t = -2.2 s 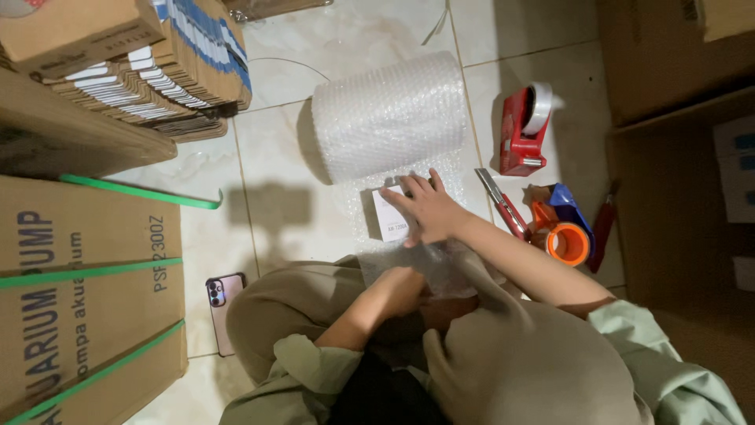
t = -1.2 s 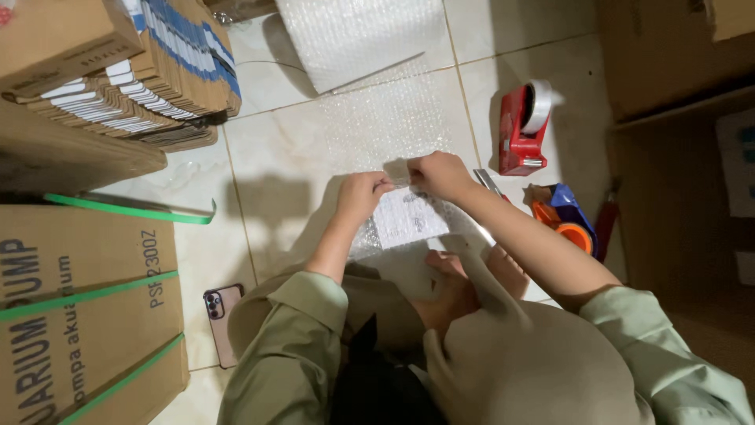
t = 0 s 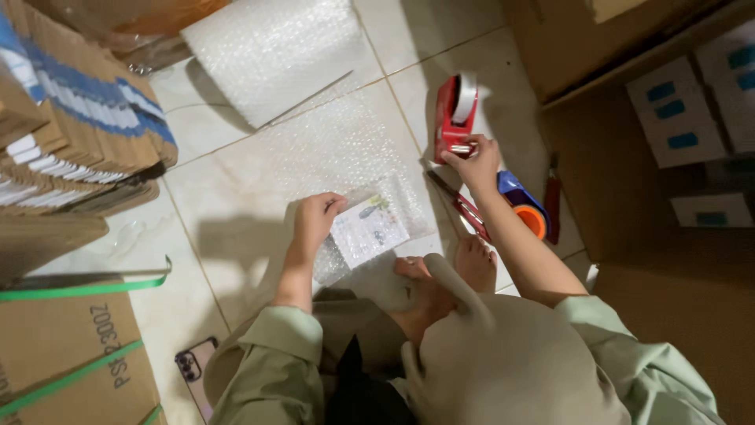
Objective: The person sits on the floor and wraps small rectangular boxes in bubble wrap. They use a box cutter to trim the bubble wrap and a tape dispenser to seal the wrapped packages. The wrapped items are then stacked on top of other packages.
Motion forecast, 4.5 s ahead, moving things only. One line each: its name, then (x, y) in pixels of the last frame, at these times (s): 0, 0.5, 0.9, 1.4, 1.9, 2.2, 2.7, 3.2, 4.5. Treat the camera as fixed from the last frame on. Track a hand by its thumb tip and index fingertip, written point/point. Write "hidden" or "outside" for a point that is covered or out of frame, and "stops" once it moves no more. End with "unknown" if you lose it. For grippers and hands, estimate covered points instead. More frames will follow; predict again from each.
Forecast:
small white box: (367, 229) (369, 228) (372, 229) (369, 233) (366, 233) (366, 233) (368, 233) (359, 233) (382, 246)
left hand: (345, 202)/(346, 203) (345, 202)/(346, 202) (346, 205)/(339, 188) (343, 203)/(328, 183) (341, 204)/(330, 184) (347, 208)/(337, 185) (347, 209)/(353, 212) (336, 212)/(344, 196) (352, 228)/(352, 233)
right hand: (445, 152)/(464, 142) (458, 159)/(455, 166) (390, 161)/(393, 133) (345, 198)/(302, 172) (342, 211)/(303, 173) (344, 218)/(316, 183) (357, 192)/(345, 172) (382, 252)/(338, 218) (385, 210)/(388, 189)

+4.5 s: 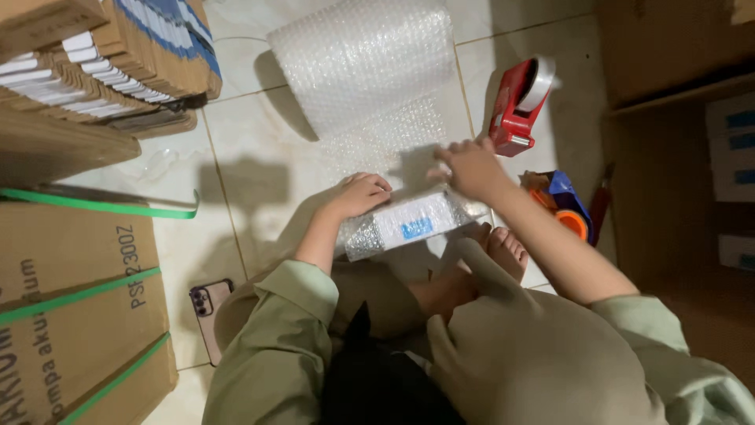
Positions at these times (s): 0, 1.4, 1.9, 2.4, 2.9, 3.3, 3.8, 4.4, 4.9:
small white box: (415, 220) (404, 217) (408, 206) (398, 230) (404, 196) (409, 188) (410, 204) (406, 211) (406, 211)
red box cutter with metal tip: (515, 186) (515, 186) (515, 186) (515, 186) (515, 186) (515, 186) (509, 187) (431, 158) (427, 143)
left hand: (389, 196)/(387, 201) (391, 186)/(389, 189) (385, 180)/(393, 181) (395, 220)/(392, 215) (390, 155)/(392, 158) (391, 160)/(386, 166) (389, 182)/(387, 187) (360, 186)/(364, 139) (342, 183)/(346, 159)
right hand: (428, 184)/(435, 163) (398, 223)/(384, 214) (416, 216)/(391, 193) (421, 241)/(400, 229) (411, 188)/(388, 172) (473, 176)/(467, 160) (497, 202)/(507, 182) (432, 159)/(398, 156) (446, 142)/(431, 149)

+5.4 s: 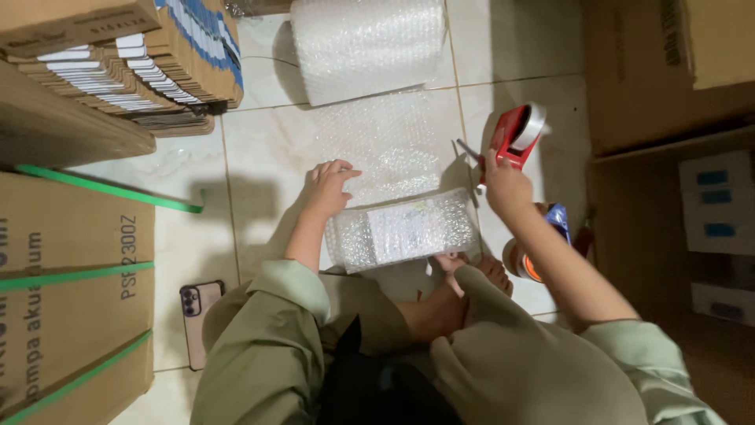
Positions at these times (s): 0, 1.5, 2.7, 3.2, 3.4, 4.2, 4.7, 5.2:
small white box: (403, 230) (409, 262) (427, 230) (433, 224) (430, 223) (430, 224) (423, 227) (404, 227)
red box cutter with metal tip: (481, 163) (466, 181) stops
left hand: (352, 196)/(359, 176) (392, 213)/(394, 201) (411, 249)/(418, 234) (405, 244)/(424, 231) (402, 243)/(421, 230) (404, 247)/(419, 240) (415, 244)/(409, 246) (354, 251)/(323, 221)
right hand: (497, 178)/(492, 154) (425, 280)/(393, 242) (431, 235)/(423, 224) (506, 167)/(507, 167) (505, 171)/(504, 179) (434, 219)/(435, 224) (427, 249)/(437, 243) (409, 258)/(430, 188)

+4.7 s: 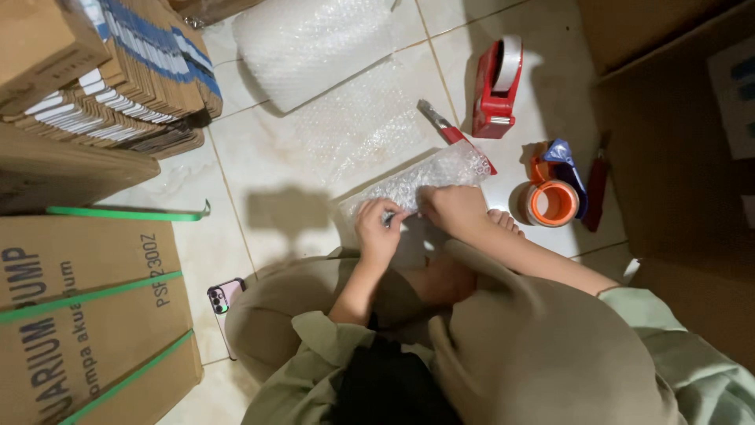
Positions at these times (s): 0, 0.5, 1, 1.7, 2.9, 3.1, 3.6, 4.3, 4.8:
small white box: (410, 192) (385, 196) (420, 190) (429, 203) (418, 188) (418, 184) (424, 194) stops
left hand: (405, 211)/(398, 214) (333, 228)/(299, 204) (426, 221)/(376, 200) (426, 230)/(390, 208) (423, 211)/(411, 190) (422, 198)/(406, 195) (421, 199)/(415, 195) (423, 213)/(425, 208) (415, 212)/(430, 208)
right hand: (420, 213)/(429, 206) (396, 226)/(404, 151) (447, 201)/(457, 154) (428, 227)/(426, 209) (436, 210)/(426, 185) (431, 188)/(433, 179) (427, 195)/(432, 183) (425, 209)/(438, 205) (508, 103)/(508, 109)

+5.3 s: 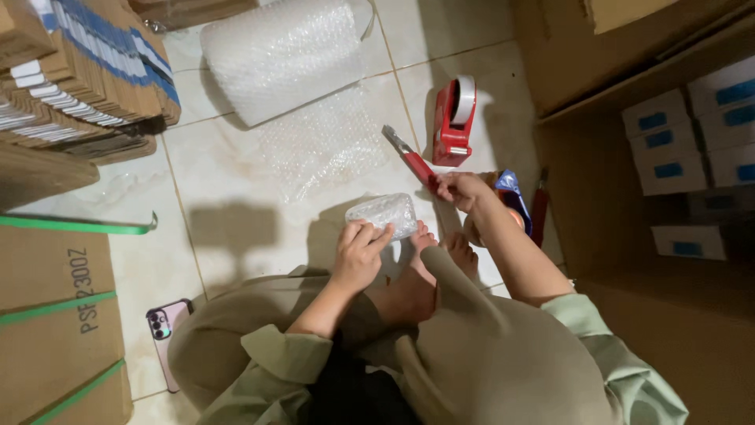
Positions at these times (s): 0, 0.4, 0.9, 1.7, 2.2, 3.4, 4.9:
small white box: (382, 218) (378, 219) (382, 217) (408, 221) (392, 222) (407, 226) (387, 219)
left hand: (376, 238)/(392, 232) (379, 235)/(391, 236) (388, 236)/(383, 240) (402, 254)/(352, 198) (395, 252)/(352, 203) (398, 260)/(368, 200) (387, 220)/(381, 201)
right hand: (444, 175)/(444, 177) (388, 218)/(391, 225) (388, 238)/(412, 230) (423, 232)/(419, 197) (423, 210)/(416, 204) (411, 244)/(390, 222) (394, 219)/(392, 189)

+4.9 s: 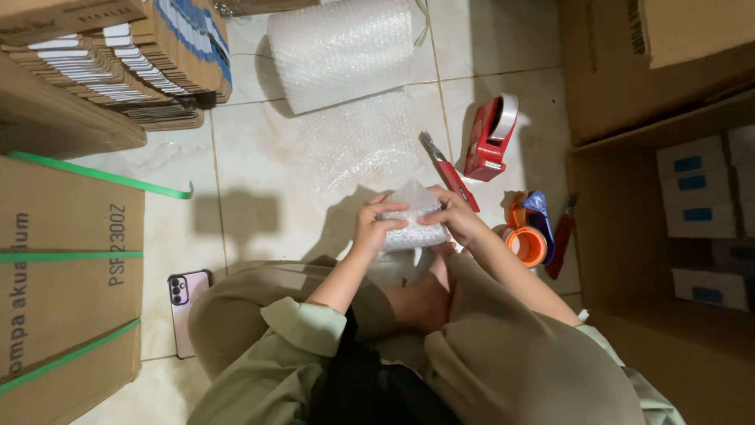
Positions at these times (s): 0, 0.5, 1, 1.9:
left hand: (412, 221)/(408, 202) (411, 219)/(421, 205) (411, 228)/(422, 225) (414, 229)/(417, 236)
right hand: (419, 220)/(421, 191) (425, 217)/(433, 217) (506, 156)/(506, 155) (420, 217)/(420, 223)

